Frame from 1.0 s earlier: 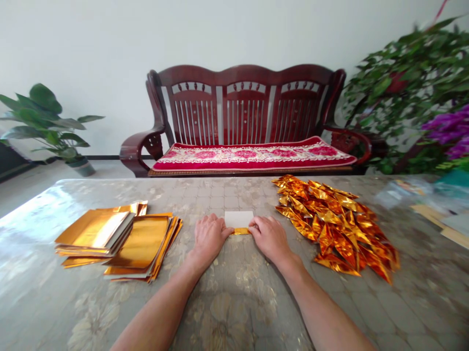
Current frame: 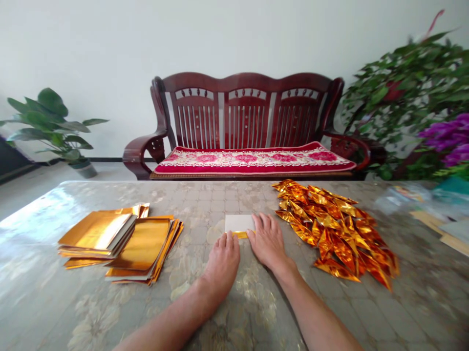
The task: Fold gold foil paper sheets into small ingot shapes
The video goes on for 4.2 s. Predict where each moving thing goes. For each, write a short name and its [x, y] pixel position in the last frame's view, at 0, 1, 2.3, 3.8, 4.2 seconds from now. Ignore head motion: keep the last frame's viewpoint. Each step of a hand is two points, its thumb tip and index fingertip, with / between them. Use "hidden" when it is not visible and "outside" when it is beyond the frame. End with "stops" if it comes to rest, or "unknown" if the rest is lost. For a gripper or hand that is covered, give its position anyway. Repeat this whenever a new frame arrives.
gold foil paper sheet with white back: [239, 226] [241, 232] [244, 235] stops
left hand: [231, 250]/[238, 237] [228, 231]/[236, 225] [233, 238]/[239, 237] [234, 238]/[235, 240] [232, 241]/[234, 241]
right hand: [250, 230]/[253, 215] [255, 239]/[242, 243] [265, 244]/[250, 237] [266, 235]/[259, 230] [272, 231]/[256, 227]

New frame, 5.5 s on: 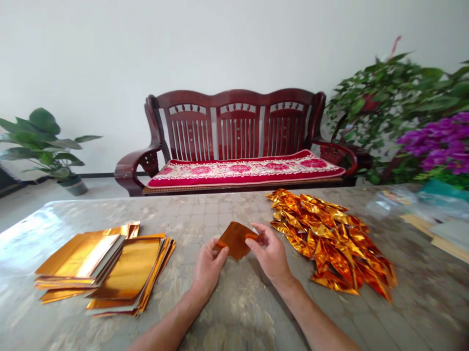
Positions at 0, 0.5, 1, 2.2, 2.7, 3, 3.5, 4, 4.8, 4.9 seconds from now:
gold foil paper sheet with white back: [237, 240] [234, 265] [235, 272] [230, 270] [232, 268] [233, 262] [234, 265] [239, 254] [232, 251] [233, 251]
left hand: [229, 246]/[227, 246] [228, 248]/[230, 239] [230, 249]/[231, 253] [225, 245]/[225, 251] [226, 245]/[225, 252] [226, 242]/[224, 244] [227, 244]/[227, 246] [223, 245]/[222, 235] [227, 241]/[223, 230] [226, 237]/[225, 231]
right hand: [248, 238]/[251, 226] [241, 251]/[237, 238] [240, 250]/[234, 248] [236, 268]/[234, 231] [242, 263]/[233, 237] [245, 260]/[236, 234] [242, 253]/[233, 247] [249, 244]/[244, 245] [248, 253]/[236, 253] [247, 251]/[236, 252]

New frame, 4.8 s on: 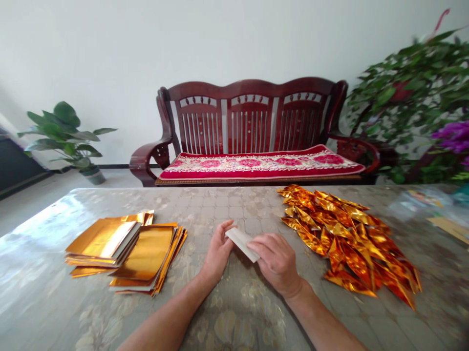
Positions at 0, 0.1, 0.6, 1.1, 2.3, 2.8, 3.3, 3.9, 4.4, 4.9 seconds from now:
left hand: [239, 233]/[234, 223] [237, 230]/[236, 224] [234, 239]/[226, 219] [228, 242]/[229, 218] [236, 243]/[245, 240] [240, 243]/[244, 235] [236, 246]/[241, 242] [235, 236]/[237, 244] [232, 237]/[228, 241] [230, 235]/[226, 240]
right hand: [260, 246]/[248, 246] [259, 245]/[248, 245] [254, 251]/[240, 248] [249, 269]/[233, 254] [251, 261]/[251, 248] [254, 256]/[250, 250] [258, 247]/[253, 245] [256, 236]/[256, 244] [259, 237]/[258, 240] [254, 236]/[258, 241]

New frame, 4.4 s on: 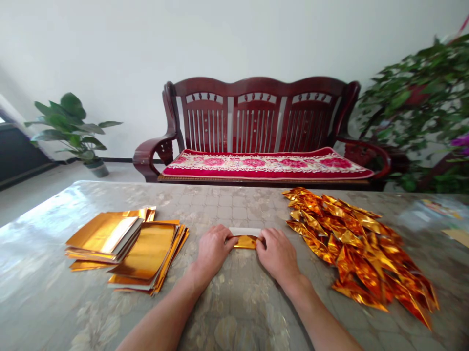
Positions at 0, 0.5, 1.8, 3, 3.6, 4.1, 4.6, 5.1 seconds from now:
left hand: [235, 238]/[231, 242] [232, 236]/[228, 241] [229, 237]/[226, 243] [232, 246]/[228, 240] [238, 247]/[242, 248] [237, 259]/[244, 245] [233, 269]/[240, 250] [239, 267]/[248, 257]
right hand: [262, 240]/[262, 243] [258, 238]/[261, 244] [258, 239]/[262, 244] [258, 238]/[261, 242] [259, 238]/[261, 241] [257, 238]/[260, 241] [257, 239]/[261, 236] [251, 248]/[247, 251]

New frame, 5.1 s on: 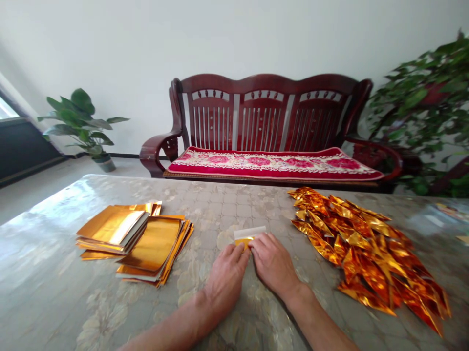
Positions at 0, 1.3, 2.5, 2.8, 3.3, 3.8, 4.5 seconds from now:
left hand: [242, 264]/[251, 255] [239, 235]/[248, 235] [247, 238]/[249, 241] [241, 238]/[245, 241] [238, 238]/[244, 242] stops
right hand: [255, 245]/[251, 249] [255, 249]/[254, 243] [252, 249]/[254, 241] [254, 242]/[255, 245] [252, 241]/[251, 243] [252, 237]/[253, 243] [252, 236]/[252, 240]

